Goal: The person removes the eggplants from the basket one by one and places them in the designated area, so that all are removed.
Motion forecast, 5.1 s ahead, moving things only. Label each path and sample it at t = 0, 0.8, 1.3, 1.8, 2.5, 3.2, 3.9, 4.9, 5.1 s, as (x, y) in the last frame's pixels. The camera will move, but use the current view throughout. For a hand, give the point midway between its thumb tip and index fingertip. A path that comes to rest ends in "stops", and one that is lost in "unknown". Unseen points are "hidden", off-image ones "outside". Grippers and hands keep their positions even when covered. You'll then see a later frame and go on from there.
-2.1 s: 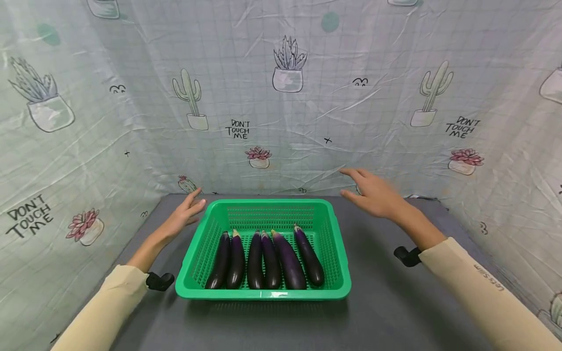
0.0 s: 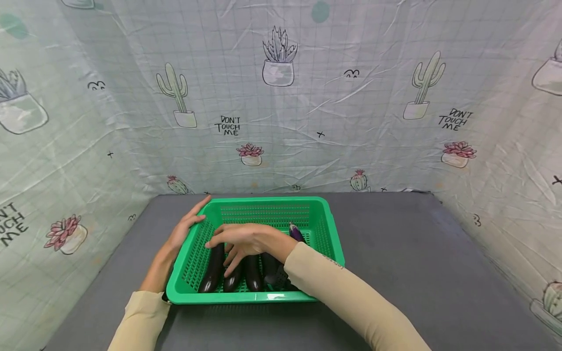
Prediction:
dark purple eggplant: (213, 265) (213, 265) (212, 265) (211, 262) (212, 257) (211, 244) (220, 228) (266, 204) (279, 201)
right hand: (206, 241) (204, 247) (204, 252) (204, 251) (205, 248) (203, 234) (210, 218) (257, 193) (269, 190)

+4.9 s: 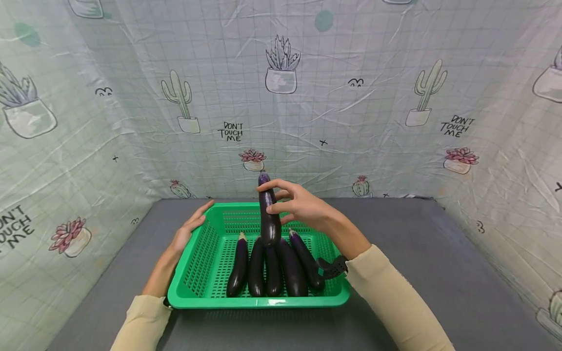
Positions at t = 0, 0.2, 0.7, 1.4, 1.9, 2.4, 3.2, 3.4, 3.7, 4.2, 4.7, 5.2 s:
dark purple eggplant: (269, 211) (281, 208) (307, 203) (343, 204) (356, 207) (361, 209) (361, 215) (361, 217) (359, 220) (358, 225) stops
right hand: (259, 200) (271, 196) (299, 190) (336, 191) (349, 196) (356, 198) (355, 208) (354, 210) (353, 212) (350, 216) stops

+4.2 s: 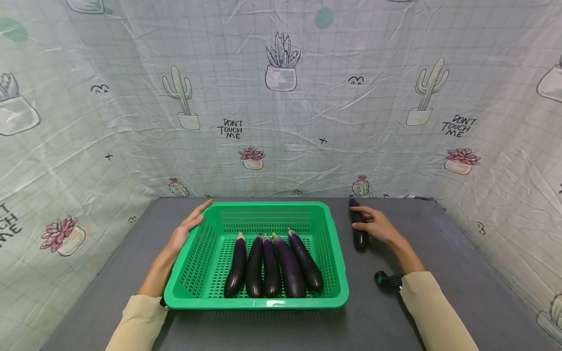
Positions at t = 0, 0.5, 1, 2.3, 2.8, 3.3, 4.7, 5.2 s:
right hand: (350, 216) (351, 216) (352, 217) (350, 218) (350, 218) (348, 219) (356, 210) (358, 198)

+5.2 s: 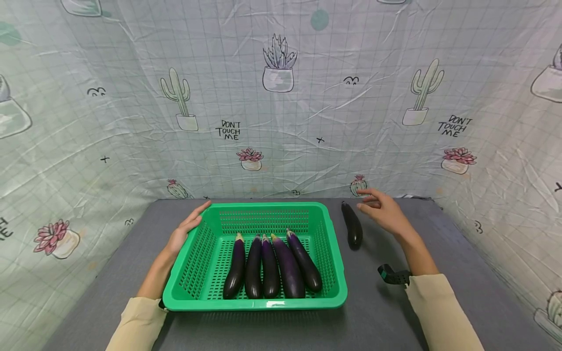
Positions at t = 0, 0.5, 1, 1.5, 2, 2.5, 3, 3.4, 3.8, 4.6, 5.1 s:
right hand: (356, 198) (347, 194) (330, 198) (304, 192) (269, 193) (240, 208) (229, 224) (224, 238) (220, 245) (218, 258) (217, 258)

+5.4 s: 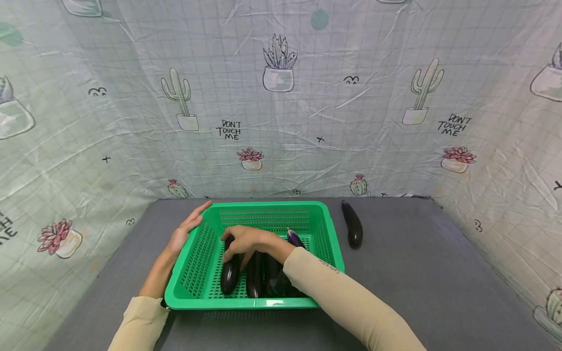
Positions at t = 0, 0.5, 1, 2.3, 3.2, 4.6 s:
purple eggplant with pale green stem: (231, 263) (230, 252) (233, 239) (266, 210) (322, 202) (369, 209)
right hand: (218, 251) (218, 238) (221, 226) (254, 198) (315, 189) (362, 195)

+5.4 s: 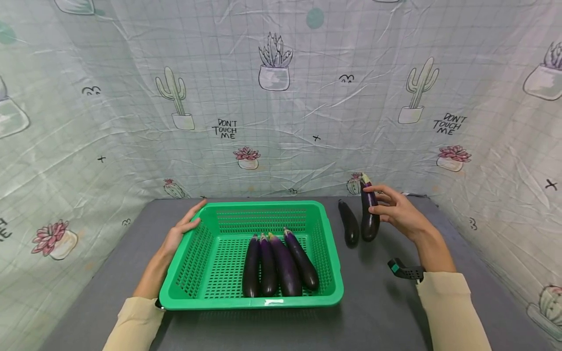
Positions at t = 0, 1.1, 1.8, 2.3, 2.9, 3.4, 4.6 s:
purple eggplant with pale green stem: (370, 209) (373, 209) (370, 216) (369, 219) (368, 221) stops
right hand: (365, 197) (368, 203) (365, 210) (364, 211) (363, 213) stops

